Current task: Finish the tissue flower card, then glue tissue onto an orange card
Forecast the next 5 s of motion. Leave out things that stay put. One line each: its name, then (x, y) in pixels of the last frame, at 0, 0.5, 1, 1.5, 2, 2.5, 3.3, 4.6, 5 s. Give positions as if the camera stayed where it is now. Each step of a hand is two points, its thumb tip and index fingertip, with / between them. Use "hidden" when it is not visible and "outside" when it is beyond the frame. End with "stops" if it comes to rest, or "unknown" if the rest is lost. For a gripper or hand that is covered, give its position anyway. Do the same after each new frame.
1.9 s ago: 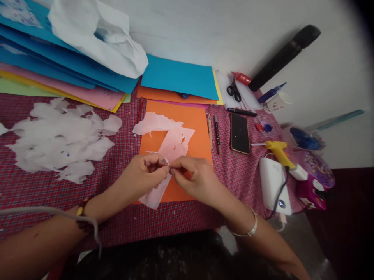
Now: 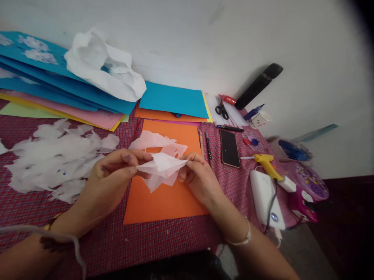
white tissue sheet: (162, 169) (165, 176) (160, 181) (160, 177) (162, 152) (164, 163) (165, 181) (160, 178) (160, 186)
left hand: (141, 170)/(134, 172) (154, 194)/(153, 198) (165, 192)/(159, 196) (141, 172)/(137, 182) (135, 147)/(132, 152) (158, 162)/(155, 163) (154, 189)/(149, 197) (158, 185)/(149, 199) (167, 194)/(147, 197)
right hand: (184, 163)/(185, 166) (175, 176)/(174, 175) (167, 187)/(175, 196) (182, 171)/(191, 180) (190, 156)/(191, 166) (176, 161)/(175, 163) (169, 176)/(176, 182) (163, 182)/(165, 176) (167, 181)/(169, 187)

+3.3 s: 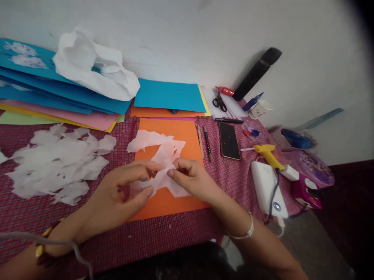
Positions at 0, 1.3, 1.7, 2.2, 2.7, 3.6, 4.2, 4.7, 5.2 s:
white tissue sheet: (162, 178) (158, 175) (159, 182) (151, 177) (161, 176) (161, 181) (129, 167) (152, 128) (172, 94)
small torn white tissue piece: hidden hidden hidden hidden hidden hidden (194, 151) (200, 145) (168, 175)
left hand: (152, 186)/(147, 194) (156, 182)/(149, 196) (166, 191)/(147, 194) (143, 164)/(140, 174) (154, 181)/(157, 184) (153, 170)/(141, 184) (122, 154)/(122, 158) unknown
right hand: (167, 172)/(175, 178) (162, 179)/(164, 173) (165, 178)/(168, 183) (169, 170)/(173, 174) (164, 184)/(164, 171) (171, 172)/(174, 180) (201, 143)/(198, 145) (213, 139)/(210, 142) (189, 177)/(194, 180)

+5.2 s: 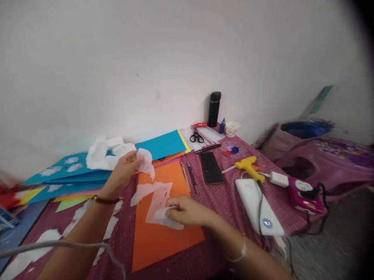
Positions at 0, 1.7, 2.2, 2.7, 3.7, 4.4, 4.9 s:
black scissors: (196, 135) hidden (209, 139) (205, 172) (183, 234) (176, 232) (178, 236)
white tissue sheet: (145, 162) (89, 201) (89, 204) (83, 231) (105, 241) (104, 240) (101, 245)
small torn white tissue piece: (169, 217) (176, 169) stops
left hand: (147, 159)/(144, 158) (94, 199)/(92, 197) (90, 203)/(92, 200) (83, 228)/(82, 226) (109, 242)/(109, 231) (116, 239)/(115, 230) (101, 242)/(102, 234)

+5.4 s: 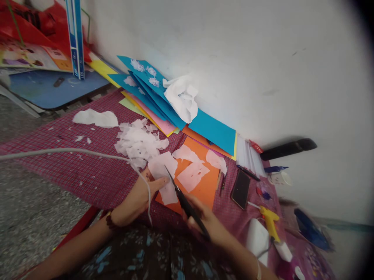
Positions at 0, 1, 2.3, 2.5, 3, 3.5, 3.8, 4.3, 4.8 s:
black scissors: (183, 201) (184, 204) (206, 212) (208, 204) (188, 208) (178, 203) (178, 199) (180, 200) (181, 196)
white tissue sheet: (164, 176) (166, 183) (179, 194) stops
long ragged white tissue piece: (186, 154) (186, 154) (193, 155) (186, 128) (158, 166) (159, 166) (160, 165) (155, 163) (163, 164)
left hand: (173, 178)/(169, 168) (170, 179)/(170, 175) (200, 154)/(197, 154) (195, 132)/(190, 132) (154, 154)/(149, 147) (155, 157)/(149, 153) (157, 158)/(150, 154) (165, 167)/(157, 163) (174, 175)/(170, 161)
right hand: (185, 218)/(177, 194) (194, 224)/(177, 200) (221, 236)/(195, 211) (222, 229)/(199, 198) (199, 236)/(180, 196) (178, 225)/(170, 195) (177, 219)/(171, 194) (187, 220)/(174, 193) (183, 214)/(174, 191)

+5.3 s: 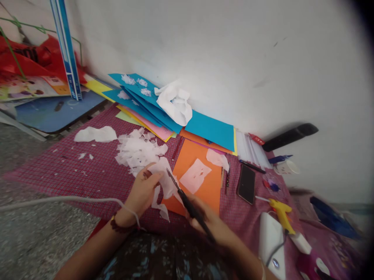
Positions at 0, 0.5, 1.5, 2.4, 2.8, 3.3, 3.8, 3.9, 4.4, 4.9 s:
black scissors: (186, 201) (184, 202) (194, 208) (219, 209) (200, 211) (188, 211) (184, 208) (183, 205) (186, 207) (188, 206)
long ragged white tissue piece: (164, 175) (164, 181) (163, 184) (166, 191) stops
rectangular white tissue with holes: (195, 176) (195, 176) (195, 176) (195, 157) (172, 157) (155, 157) (160, 159) (161, 160) (161, 161) (170, 165)
left hand: (166, 173)/(163, 168) (165, 173)/(164, 179) (168, 169)/(162, 175) (197, 159)/(194, 156) (176, 162)/(168, 158) (160, 160)/(153, 156) (164, 164)/(158, 157) (165, 165)/(158, 158) (169, 167)/(162, 161) (178, 173)/(171, 163)
right hand: (188, 222)/(179, 198) (188, 223)/(178, 200) (213, 235)/(186, 209) (231, 232)/(209, 207) (202, 235)/(190, 202) (200, 242)/(181, 205) (188, 233)/(178, 201) (185, 228)/(178, 200) (192, 228)/(179, 204) (187, 223)/(180, 201)

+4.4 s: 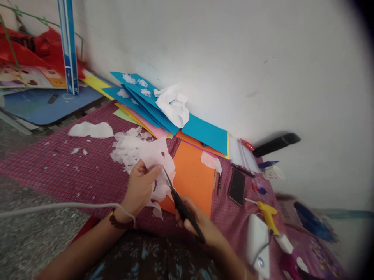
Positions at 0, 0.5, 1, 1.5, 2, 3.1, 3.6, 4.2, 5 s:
black scissors: (179, 204) (182, 204) (182, 204) (183, 202) (183, 203) (199, 200) (216, 202) (209, 206) (183, 206)
small torn white tissue piece: (211, 161) (211, 161) (211, 161) (211, 161) (211, 161) (211, 161) (214, 161) (191, 150) (155, 163)
rectangular white tissue with holes: (158, 159) (167, 164) (168, 166) (170, 174) (170, 174) (174, 177) (177, 176) stops
left hand: (165, 164)/(159, 158) (174, 171)/(168, 161) (173, 169)/(169, 162) (176, 175)/(174, 174) (175, 177)/(173, 178) (181, 170)/(175, 176) (211, 170)/(217, 163) (198, 155)/(195, 150) (164, 173)/(160, 168)
right hand: (185, 223)/(173, 202) (181, 219)/(174, 199) (180, 221)/(176, 202) (189, 219)/(176, 204) (181, 216)/(176, 202) (213, 219)/(188, 200) (233, 227)/(205, 209) (222, 230)/(197, 205) (182, 224)/(176, 197)

